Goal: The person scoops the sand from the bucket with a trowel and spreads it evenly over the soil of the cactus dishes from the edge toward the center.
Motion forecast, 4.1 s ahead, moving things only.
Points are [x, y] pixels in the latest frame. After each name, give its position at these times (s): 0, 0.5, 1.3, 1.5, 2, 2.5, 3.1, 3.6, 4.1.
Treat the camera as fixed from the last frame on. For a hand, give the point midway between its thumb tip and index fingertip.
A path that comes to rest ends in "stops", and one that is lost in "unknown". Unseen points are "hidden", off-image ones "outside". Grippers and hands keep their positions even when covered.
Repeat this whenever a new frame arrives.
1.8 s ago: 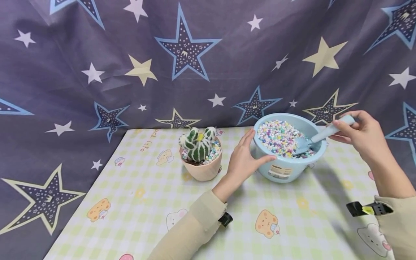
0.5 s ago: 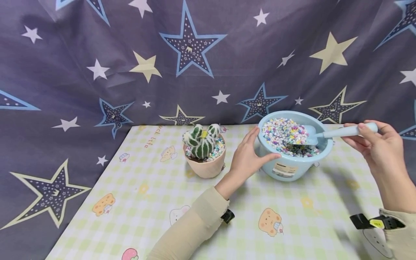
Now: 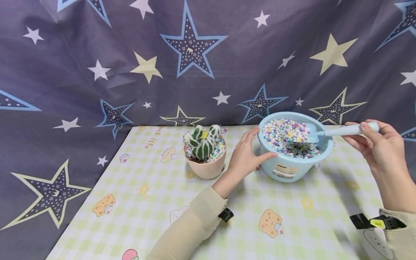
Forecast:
light blue plastic trowel: [332, 132] [331, 130] [326, 126] [323, 125] [314, 126] [306, 126] [294, 128] [283, 126] [276, 128]
left hand: [261, 139] [261, 135] [256, 133] [255, 132] [250, 131] [247, 130] [239, 125] [223, 119] [199, 116]
right hand: [354, 123] [355, 120] [348, 116] [346, 115] [337, 115] [327, 115] [314, 117] [302, 114] [293, 115]

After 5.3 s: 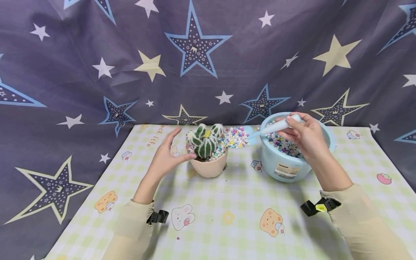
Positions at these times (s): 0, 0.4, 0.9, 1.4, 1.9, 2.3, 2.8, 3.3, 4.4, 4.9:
light blue plastic trowel: [265, 131] [259, 134] [255, 136] [252, 136] [251, 136] [251, 135] [250, 135] [249, 136] [247, 136] [244, 137]
left hand: [183, 140] [189, 147] [191, 148] stops
right hand: [281, 116] [274, 118] [268, 120] [266, 119] [266, 119] [264, 118] [263, 118] [262, 117] [257, 118] [253, 120]

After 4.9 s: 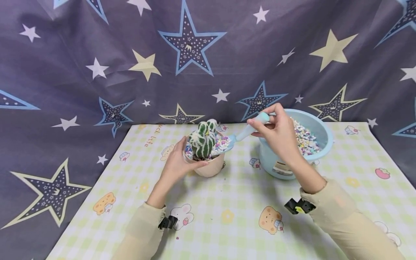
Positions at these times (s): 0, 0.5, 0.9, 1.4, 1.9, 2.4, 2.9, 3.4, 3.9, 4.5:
light blue plastic trowel: [240, 136] [239, 136] [235, 135] [235, 134] [233, 135] [230, 135] [226, 134] [227, 131] [234, 125] hidden
right hand: [249, 118] [244, 119] [238, 119] [238, 118] [235, 119] [228, 116] [222, 114] [222, 108] [233, 99] unknown

